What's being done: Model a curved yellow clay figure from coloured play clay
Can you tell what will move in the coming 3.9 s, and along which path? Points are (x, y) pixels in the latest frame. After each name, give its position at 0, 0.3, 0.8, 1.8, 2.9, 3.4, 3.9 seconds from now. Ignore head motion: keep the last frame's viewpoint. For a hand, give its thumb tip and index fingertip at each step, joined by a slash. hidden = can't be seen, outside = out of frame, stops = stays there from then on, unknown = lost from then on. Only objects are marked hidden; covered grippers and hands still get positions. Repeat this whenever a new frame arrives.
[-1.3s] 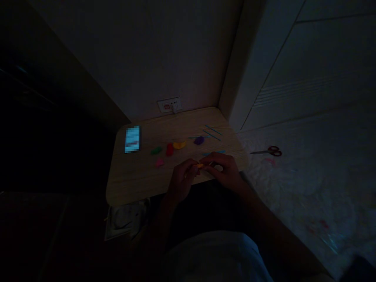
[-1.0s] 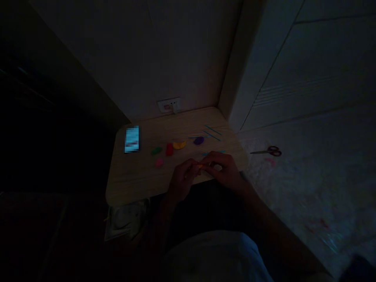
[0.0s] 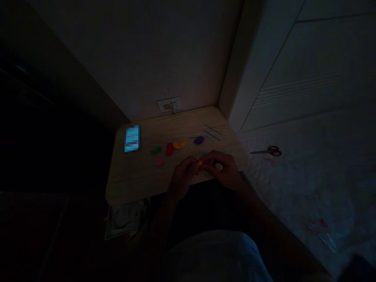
curved yellow clay strip: (199, 163) (198, 164) (198, 166) (197, 163) (198, 163) (193, 164) (189, 163)
left hand: (200, 163)/(199, 171) (200, 164)/(199, 169) (200, 166)/(199, 171) (200, 165)/(200, 165) (198, 166)/(198, 164) (191, 165)/(194, 164) (186, 168)/(187, 159)

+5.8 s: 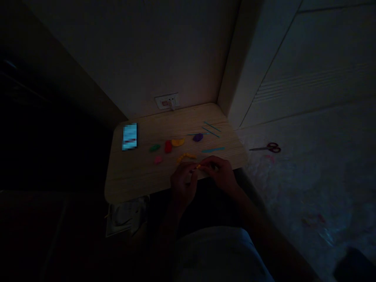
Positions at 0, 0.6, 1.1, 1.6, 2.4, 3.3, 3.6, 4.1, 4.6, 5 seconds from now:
small yellow clay piece: (198, 166) (196, 168) (196, 172) (196, 171) (195, 170) (195, 171) (195, 173) (191, 171) (193, 174) (198, 170)
left hand: (197, 170)/(200, 167) (196, 171)/(190, 170) (199, 174)/(192, 171) (197, 171)/(195, 169) (194, 170)/(192, 169) (194, 171)/(191, 167) (194, 171)/(191, 173) (192, 171)/(186, 169) (192, 171)/(186, 173) (171, 169)/(178, 172)
right hand: (198, 165)/(200, 167) (200, 169)/(199, 168) (198, 170)/(194, 169) (198, 169)/(199, 170) (198, 171)/(197, 171) (196, 172)/(198, 171) (196, 173)/(197, 174) (201, 168)/(200, 170) (192, 176)/(192, 174) (198, 171)/(197, 172)

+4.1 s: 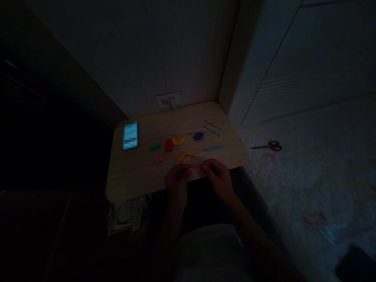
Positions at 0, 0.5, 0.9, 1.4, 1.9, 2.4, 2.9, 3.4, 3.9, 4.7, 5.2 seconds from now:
small yellow clay piece: (192, 170) (194, 173) (199, 168) (200, 171) (199, 171) (198, 171) (196, 171) (191, 161) (190, 163) stops
left hand: (192, 169)/(186, 167) (192, 170)/(187, 171) (172, 168)/(178, 170) (163, 169)/(166, 172) (199, 174)/(200, 171) (197, 173)/(193, 170) (195, 171)/(191, 171) (193, 163)/(189, 162) (192, 164)/(189, 163) (190, 165)/(188, 165) (182, 164)/(184, 163)
right hand: (202, 166)/(201, 169) (193, 174)/(193, 172) (199, 170)/(198, 171) (198, 171)/(202, 175) (197, 174)/(200, 176) (199, 172)/(198, 169) (196, 172)/(194, 171) (193, 164)/(191, 163) (192, 163)/(191, 164) (193, 163)/(193, 161) (192, 165)/(191, 166)

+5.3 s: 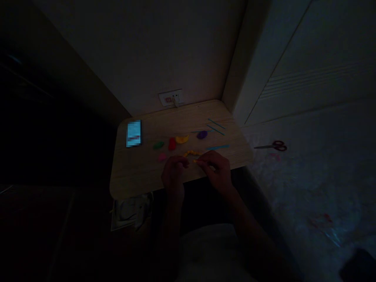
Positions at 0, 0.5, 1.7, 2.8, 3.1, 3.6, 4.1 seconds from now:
left hand: (181, 163)/(185, 161) (185, 162)/(187, 160) (190, 165)/(193, 170) (187, 161)/(182, 161) (187, 160)/(184, 157) (186, 166)/(193, 151) (189, 170)/(197, 153)
right hand: (198, 162)/(197, 165) (197, 161)/(197, 165) (198, 163)/(195, 171) (201, 159)/(197, 165) (187, 173)/(192, 146) (184, 180)/(195, 143) (188, 173)/(199, 138)

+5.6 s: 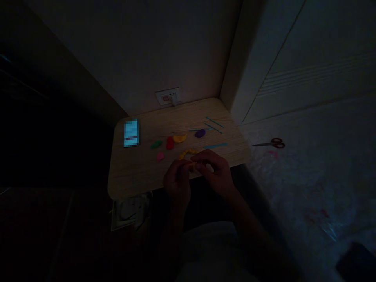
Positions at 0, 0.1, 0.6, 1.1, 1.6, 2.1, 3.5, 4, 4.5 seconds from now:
curved yellow clay strip: (187, 152) (187, 152) (187, 152) (187, 152) (187, 152) (187, 152) (194, 151) stops
small yellow clay piece: (192, 164) (190, 167) (192, 165) (193, 165) (192, 162) (200, 165) (198, 151) stops
left hand: (188, 163)/(191, 166) (184, 162)/(190, 170) (190, 161)/(186, 162) (189, 163)/(188, 163) (188, 166)/(189, 158) (198, 165)/(194, 162) (196, 152)/(199, 150) stops
right hand: (194, 165)/(192, 162) (194, 165)/(191, 162) (197, 162)/(194, 159) (197, 162)/(194, 158) (197, 163)/(196, 164) (198, 167)/(196, 165) (203, 151)/(199, 152) (203, 151)/(198, 152) (204, 147)/(201, 147)

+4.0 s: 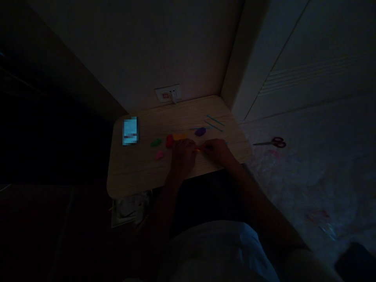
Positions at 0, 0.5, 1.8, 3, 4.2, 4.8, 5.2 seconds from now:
curved yellow clay strip: (195, 150) (194, 150) (187, 150) (186, 148) (187, 145) stops
light blue plastic clay knife: (218, 145) (218, 145) (218, 145) (218, 145) (218, 145) (206, 146) (193, 154)
left hand: (196, 151)/(199, 150) (195, 151)/(197, 149) (174, 164)/(175, 162) (183, 154)/(185, 149) (181, 162)/(189, 155) (188, 160)/(191, 157) (189, 159)/(193, 154)
right hand: (203, 150)/(198, 150) (204, 146)/(201, 145) (202, 149)/(201, 149) (192, 150)/(189, 145) (223, 145)/(215, 140) (213, 144)/(211, 143) (204, 156)/(199, 154)

